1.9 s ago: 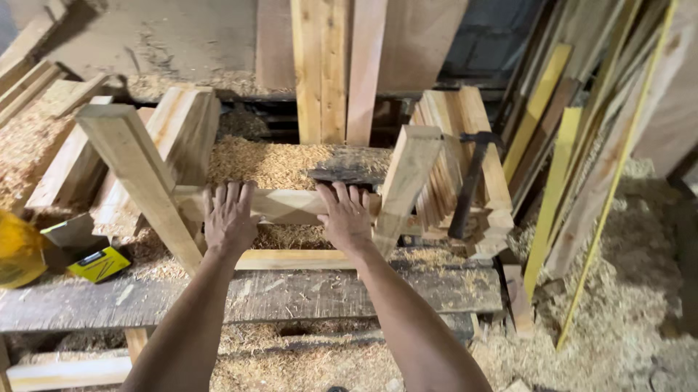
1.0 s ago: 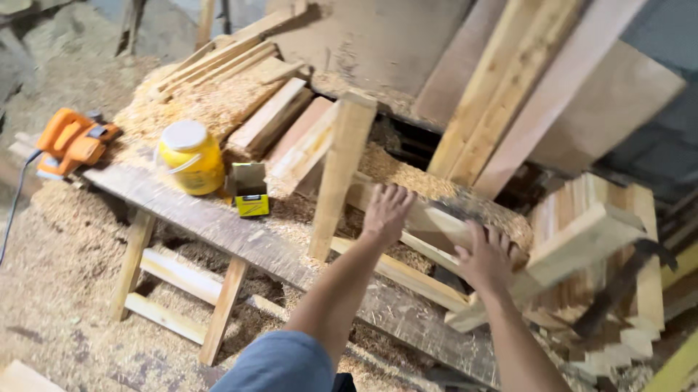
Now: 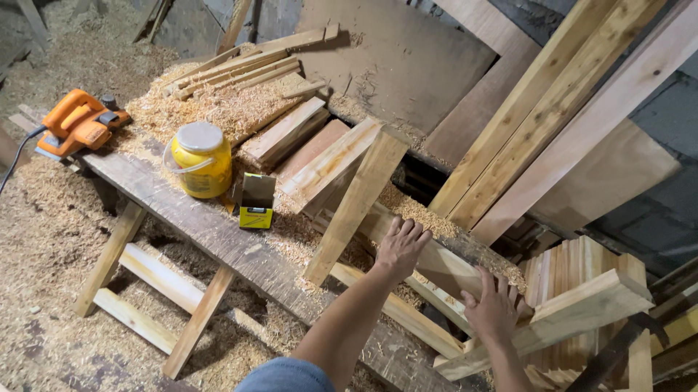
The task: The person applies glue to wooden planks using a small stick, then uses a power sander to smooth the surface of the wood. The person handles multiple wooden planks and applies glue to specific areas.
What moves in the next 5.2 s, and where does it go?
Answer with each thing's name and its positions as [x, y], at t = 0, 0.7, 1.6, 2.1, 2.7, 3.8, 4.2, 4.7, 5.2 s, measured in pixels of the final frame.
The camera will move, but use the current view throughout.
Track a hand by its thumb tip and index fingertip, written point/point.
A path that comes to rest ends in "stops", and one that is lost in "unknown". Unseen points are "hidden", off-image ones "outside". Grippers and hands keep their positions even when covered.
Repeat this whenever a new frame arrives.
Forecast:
assembled wooden frame: [434, 268] [437, 267] [437, 273] [432, 268] [423, 269] [161, 284] [137, 282] [131, 291] [131, 295]
left hand: [411, 256]/[430, 228] [415, 260]/[430, 227] [409, 264]/[425, 230] [407, 259]/[407, 225] [424, 256]/[418, 268] [183, 281]/[191, 287] [156, 291]/[138, 306] [133, 302]/[134, 304] [132, 306]/[147, 311]
right hand: [465, 293]/[479, 267] [463, 290]/[477, 267] [460, 295]/[473, 269] [453, 292]/[467, 271] [465, 292]/[466, 281] [208, 299]/[225, 296] [163, 299]/[175, 295] [149, 304]/[165, 301] [147, 307]/[166, 300]

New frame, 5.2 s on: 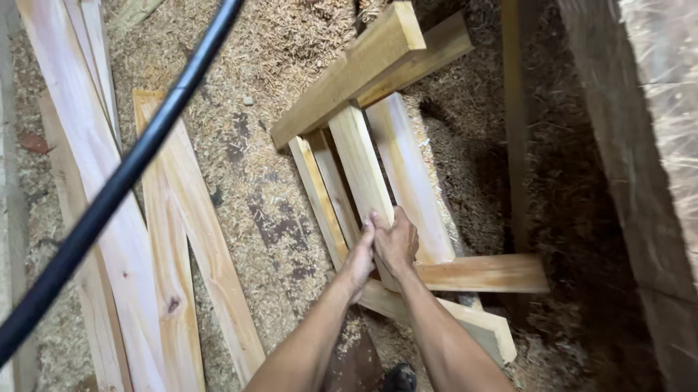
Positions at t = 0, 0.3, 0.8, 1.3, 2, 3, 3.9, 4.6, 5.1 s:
assembled wooden frame: [365, 187] [373, 184] [386, 188] stops
left hand: [366, 218]/[369, 216] [367, 226]/[369, 216] [372, 252]/[373, 239] [446, 314]/[461, 279] unknown
right hand: [372, 211]/[393, 210] [384, 201]/[397, 199] [403, 240]/[411, 230] outside/[578, 371] outside outside outside outside outside

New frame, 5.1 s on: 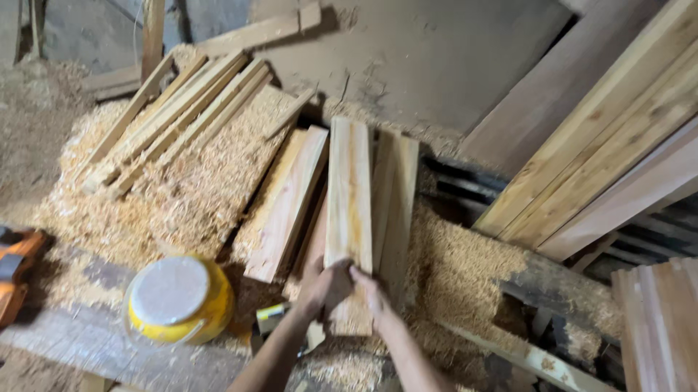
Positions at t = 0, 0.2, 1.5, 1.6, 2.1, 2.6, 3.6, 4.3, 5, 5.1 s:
wide yellow-streaked planks: [350, 218] [351, 215] [334, 211] [333, 212] [328, 221] stops
pale mortised wooden leg: [383, 207] [383, 207] [383, 207] [383, 207] [374, 213] [372, 208] [411, 249] [448, 314] [440, 324] [441, 325]
tan mortised wooden leg: [404, 212] [404, 212] [404, 212] [404, 212] [397, 222] [396, 219] [458, 267] [523, 353] [532, 355] [533, 355]
left hand: [344, 261]/[337, 256] [313, 283]/[307, 251] [311, 307]/[313, 293] [328, 292]/[334, 276] [365, 281]/[367, 256] [374, 285]/[355, 272] [415, 320]/[405, 299] outside/[429, 374] [449, 388]/[425, 353] outside/[423, 356]
right hand: [354, 273]/[354, 272] [353, 280]/[354, 276] [324, 273]/[313, 280] [328, 276]/[315, 281] [404, 284]/[400, 277] [396, 312]/[400, 293] [445, 324]/[445, 328] outside outside outside

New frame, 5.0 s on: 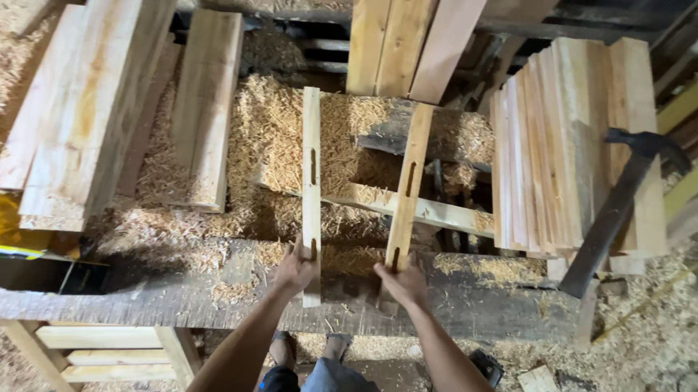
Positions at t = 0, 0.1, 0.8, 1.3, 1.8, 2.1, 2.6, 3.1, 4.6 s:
pale mortised wooden leg: [312, 196] [310, 196] [297, 194] stops
tan mortised wooden leg: [407, 201] [406, 202] [364, 222] stops
yellow cardboard nail box: [55, 272] [55, 272] [55, 272] [55, 272] [109, 257] [154, 263] [102, 279] stops
yellow glue jar: [16, 223] [16, 223] [16, 223] [16, 223] [16, 223] [16, 223] [10, 222] outside outside
left hand: [320, 249]/[297, 225] [331, 260]/[294, 229] [287, 236]/[268, 210] [71, 252]/[55, 244] [96, 266]/[99, 261] [140, 271]/[138, 267] [33, 205]/outside outside outside
right hand: [385, 271]/[398, 261] [383, 272]/[392, 260] [318, 231]/[327, 206] [159, 252]/[164, 236] [149, 258]/[149, 264] [198, 258]/[202, 254] [101, 249]/[110, 243] [80, 257]/[86, 257] [62, 226]/[67, 235]

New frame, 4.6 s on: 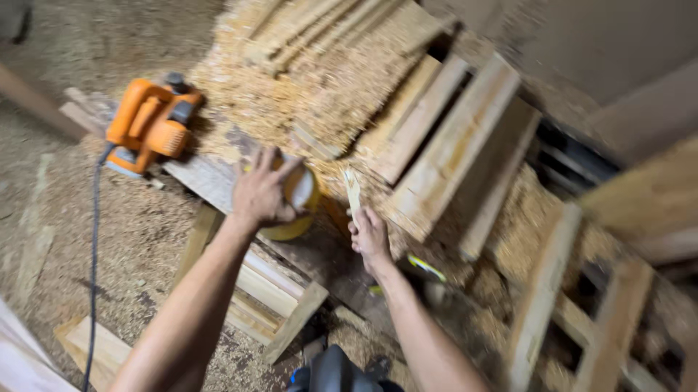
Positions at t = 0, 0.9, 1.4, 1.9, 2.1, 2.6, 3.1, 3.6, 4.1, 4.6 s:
small wooden glue stick: [352, 194] [462, 295] [452, 308] [464, 299] [477, 298] [482, 323] [478, 277] [402, 241] [338, 191] [334, 192]
left hand: [305, 212]/[297, 152] [434, 304]/[439, 273] [428, 303]/[429, 269] [471, 296]/[465, 296] [480, 302]/[477, 301] [460, 285]/[454, 287] [452, 284]/[439, 279] [334, 214]/[330, 149] [302, 207]/[323, 156] [314, 209]/[329, 158]
right hand: [358, 209]/[349, 214] [475, 304]/[467, 297] [461, 325]/[453, 320] [463, 324]/[459, 313] [463, 322]/[454, 335] [484, 326]/[477, 323] [478, 287]/[481, 294] [403, 242]/[399, 238] [334, 191]/[328, 184] [333, 195]/[329, 191]

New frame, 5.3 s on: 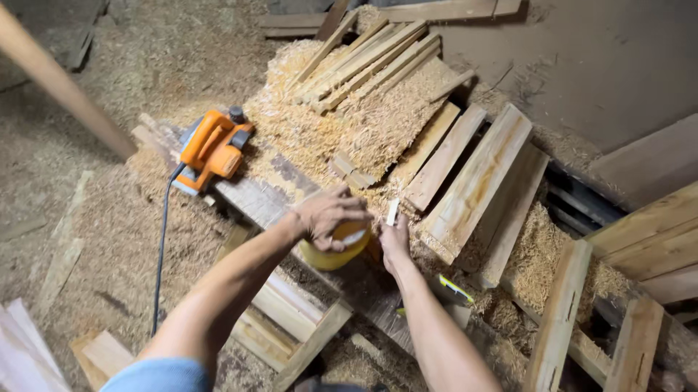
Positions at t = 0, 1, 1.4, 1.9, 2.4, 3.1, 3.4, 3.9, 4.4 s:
yellow glue jar: [334, 237] [330, 222] [333, 223] [331, 226] [326, 220] stops
white jar lid: [338, 220] [337, 197] [339, 196] [334, 197] [316, 175] [294, 177] [295, 176] [293, 172] [364, 204]
small wooden glue stick: [393, 215] [374, 223] [379, 203] [358, 196] [356, 199] [348, 197] [344, 197] [339, 196] [403, 218]
left hand: [344, 256]/[375, 215] [359, 206]/[355, 169] [357, 202]/[348, 164] [353, 201]/[338, 164] [331, 170]/[308, 140] [293, 174]/[289, 156] [295, 175]/[290, 157] [292, 173]/[288, 150] [342, 187]/[361, 174]
right hand: [382, 211]/[381, 208] [364, 206]/[377, 211] [384, 199]/[374, 201] [368, 207]/[362, 199] [374, 201]/[366, 207] [333, 206]/[330, 207] [332, 222]/[332, 217] [361, 203]/[358, 208] [428, 234]/[420, 236]

